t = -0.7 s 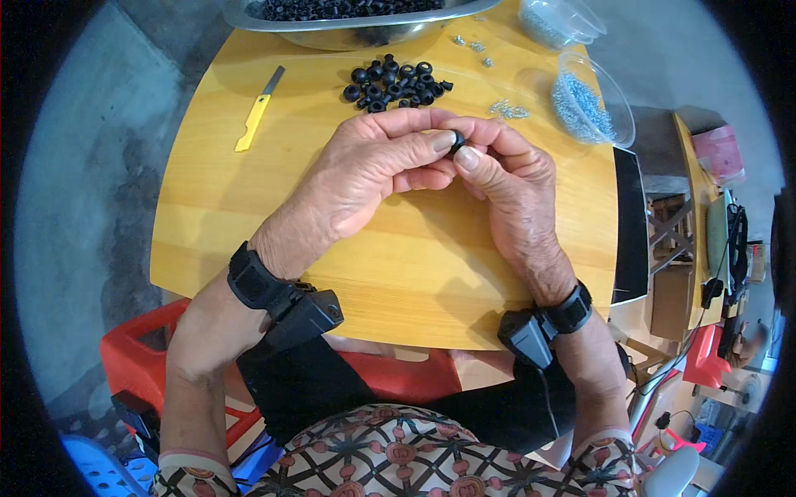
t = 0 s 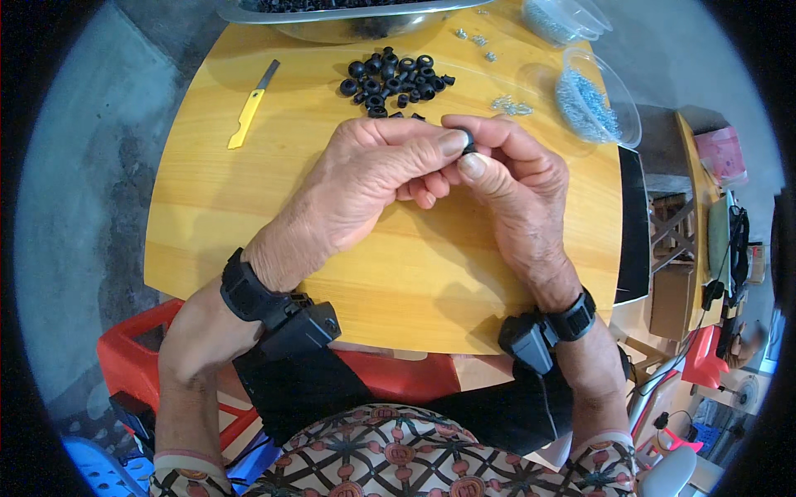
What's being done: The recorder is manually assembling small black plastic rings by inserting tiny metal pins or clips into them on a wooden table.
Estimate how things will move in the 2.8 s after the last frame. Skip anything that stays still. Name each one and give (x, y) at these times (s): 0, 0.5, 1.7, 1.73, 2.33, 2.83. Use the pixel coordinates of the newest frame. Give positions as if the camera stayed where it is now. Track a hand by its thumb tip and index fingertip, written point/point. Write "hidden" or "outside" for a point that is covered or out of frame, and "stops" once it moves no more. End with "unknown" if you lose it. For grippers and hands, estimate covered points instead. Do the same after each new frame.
small black plastic ring: (465, 140) (459, 130) (453, 163) (453, 164) (442, 162) (443, 158)
left hand: (453, 137)/(463, 159) (442, 120)/(452, 144) (442, 170)/(443, 154) (441, 170)/(443, 154) (435, 175)/(434, 159) (445, 172)/(438, 158)
right hand: (455, 162)/(453, 123) (454, 152)/(453, 114) (454, 182)/(454, 136) (455, 180)/(455, 137) (450, 171)/(463, 166) (454, 167)/(466, 162)

